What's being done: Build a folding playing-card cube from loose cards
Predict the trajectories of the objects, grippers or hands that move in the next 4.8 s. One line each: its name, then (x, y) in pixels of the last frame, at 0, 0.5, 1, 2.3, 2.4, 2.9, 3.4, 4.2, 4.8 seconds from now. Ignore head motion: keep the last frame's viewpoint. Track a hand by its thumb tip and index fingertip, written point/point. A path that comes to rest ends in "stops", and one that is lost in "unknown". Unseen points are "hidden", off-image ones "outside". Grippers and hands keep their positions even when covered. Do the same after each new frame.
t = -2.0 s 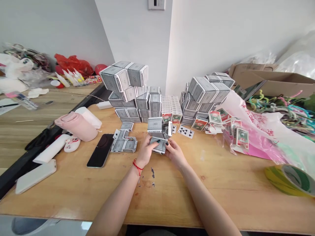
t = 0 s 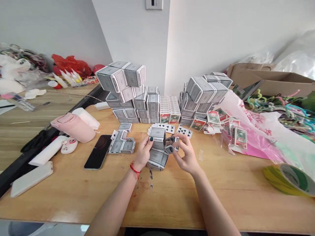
left hand: (153, 139)/(156, 136) (152, 138)/(156, 135) (155, 141)/(158, 139) (157, 142)/(159, 145) (157, 142)/(159, 145) (154, 142)/(157, 141) (156, 141)/(157, 142) stops
right hand: (174, 151)/(173, 150) (175, 150)/(174, 150) (173, 149)/(172, 150) (170, 148)/(168, 152) (168, 148)/(167, 151) (171, 151)/(168, 148) (168, 154)/(164, 152) (166, 153)/(164, 150) (165, 154)/(166, 150)

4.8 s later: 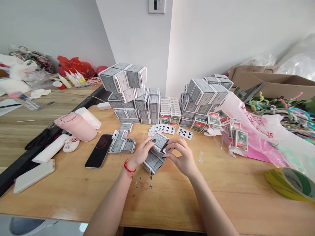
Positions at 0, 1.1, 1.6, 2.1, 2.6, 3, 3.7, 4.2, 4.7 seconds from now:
partly assembled playing-card cube: (156, 153) (156, 153) (157, 152) (156, 151) (156, 151) (158, 151) (157, 155) (155, 159) (154, 160)
left hand: (154, 142)/(156, 144) (155, 142)/(157, 143) (155, 142)/(158, 142) (155, 141)/(158, 140) (154, 140)/(158, 139) (153, 140)/(156, 135) (152, 139)/(154, 131) (148, 137)/(156, 138) (149, 136)/(156, 138)
right hand: (165, 154)/(166, 150) (165, 153)/(165, 149) (169, 153)/(164, 156) (167, 151)/(163, 155) (165, 150)/(163, 147) (167, 150)/(168, 136) (162, 150)/(162, 144) (159, 152)/(158, 147) (157, 153)/(156, 148)

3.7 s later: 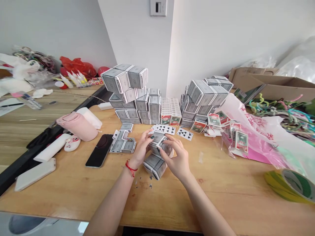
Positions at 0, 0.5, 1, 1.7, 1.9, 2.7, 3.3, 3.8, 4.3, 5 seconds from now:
partly assembled playing-card cube: (157, 155) (155, 158) (155, 160) (157, 151) (156, 144) (159, 140) (160, 141) (160, 141) (164, 144) (163, 126)
left hand: (152, 139)/(154, 131) (149, 137)/(156, 138) (149, 136)/(157, 139) (151, 128)/(159, 131) (151, 120)/(159, 124) (155, 117)/(163, 120) (164, 125)/(167, 121) (166, 130)/(170, 119) (171, 136)/(174, 125) (176, 134)/(179, 131)
right hand: (162, 150)/(163, 144) (159, 152)/(158, 147) (158, 152)/(156, 148) (160, 144)/(158, 142) (161, 136)/(159, 134) (165, 130)/(160, 131) (165, 131)/(171, 122) (165, 129)/(172, 120) (171, 127)/(177, 127) (175, 121)/(165, 126)

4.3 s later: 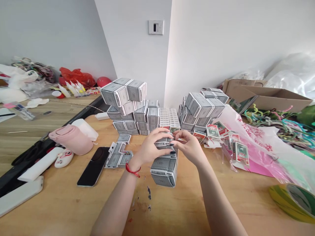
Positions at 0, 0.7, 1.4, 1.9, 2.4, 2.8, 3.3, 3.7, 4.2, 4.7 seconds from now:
partly assembled playing-card cube: (164, 160) (163, 139) (164, 144) (166, 131) (163, 137) (166, 138) (168, 138) (168, 138) (170, 131) (169, 132)
left hand: (172, 151)/(175, 140) (177, 149)/(180, 145) (160, 139)/(156, 124) (166, 134)/(164, 124) (167, 138)/(165, 131) (168, 139)/(165, 131) (167, 136)/(164, 129) (166, 134)/(164, 126) (177, 144)/(170, 131) (173, 143)/(165, 128)
right hand: (171, 142)/(177, 141) (175, 135)/(164, 138) (170, 135)/(159, 142) (175, 139)/(177, 129) (174, 139)/(172, 125) (179, 138)/(175, 124) (182, 140)/(176, 125) (182, 140)/(176, 125) (184, 136)/(182, 120) (183, 138)/(180, 123)

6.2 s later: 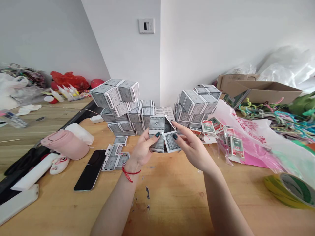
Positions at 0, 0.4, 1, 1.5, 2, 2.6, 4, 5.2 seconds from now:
partly assembled playing-card cube: (163, 134) (163, 135) (163, 134) (162, 134) (162, 134) (163, 134) (163, 134) (162, 148)
left hand: (161, 135)/(161, 128) (155, 129)/(156, 126) (153, 128)/(155, 127) (154, 129)/(156, 128) (154, 129)/(157, 128) (155, 129)/(157, 128) (162, 134)/(160, 127) (163, 135)/(164, 128)
right hand: (177, 137)/(172, 122) (176, 138)/(171, 123) (176, 137)/(169, 124) (175, 137)/(169, 123) (176, 137)/(170, 123) (176, 135)/(171, 121) (177, 134)/(172, 120) (169, 136)/(164, 124)

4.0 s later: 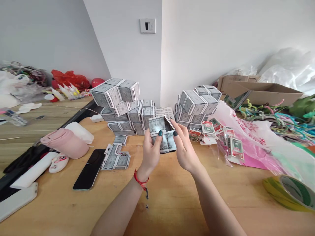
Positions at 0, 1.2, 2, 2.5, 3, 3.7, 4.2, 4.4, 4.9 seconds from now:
partly assembled playing-card cube: (162, 134) (161, 148) (161, 142) (161, 141) (163, 127) stops
left hand: (162, 134)/(160, 127) (163, 135)/(164, 129) (153, 133)/(159, 138) (148, 135)/(155, 141) (148, 135)/(153, 137) (148, 131)/(154, 126) (148, 132)/(152, 128) stops
right hand: (177, 134)/(172, 120) (168, 136)/(164, 124) (169, 136)/(163, 128) (169, 137)/(162, 129) (164, 142)/(157, 131) (162, 144)/(155, 133) stops

